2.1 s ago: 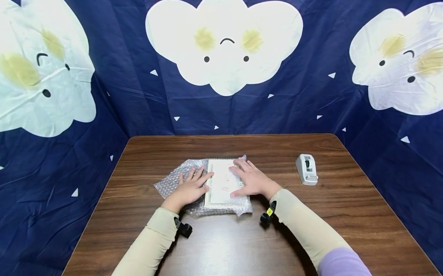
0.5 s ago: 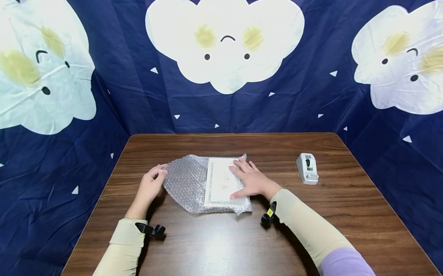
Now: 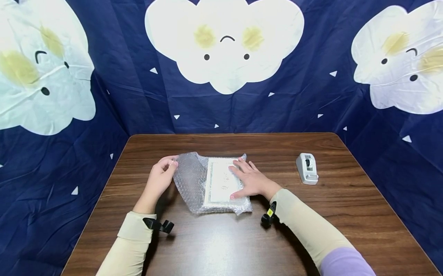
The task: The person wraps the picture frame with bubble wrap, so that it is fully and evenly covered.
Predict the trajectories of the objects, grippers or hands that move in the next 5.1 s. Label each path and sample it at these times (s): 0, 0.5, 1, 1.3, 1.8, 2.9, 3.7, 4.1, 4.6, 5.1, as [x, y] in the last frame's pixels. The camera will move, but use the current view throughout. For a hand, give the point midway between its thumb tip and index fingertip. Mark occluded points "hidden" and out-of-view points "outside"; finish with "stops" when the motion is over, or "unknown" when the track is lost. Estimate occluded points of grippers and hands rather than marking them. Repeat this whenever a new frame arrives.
clear bubble wrap sheet: [211, 183] [220, 183] [224, 183] [226, 183] stops
left hand: [169, 167] [190, 162] [208, 164] [217, 170] [223, 183] stops

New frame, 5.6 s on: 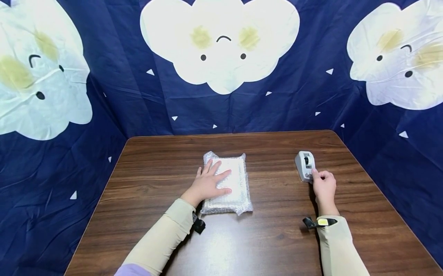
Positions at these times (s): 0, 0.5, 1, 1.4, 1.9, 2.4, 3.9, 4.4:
strip of clear tape: [311, 171] [313, 177] [312, 182] [309, 181] [264, 171] [241, 162] [235, 165] hidden
right hand: [310, 175] [311, 182] [309, 189] [302, 184] [258, 174] [235, 166] [230, 168] unknown

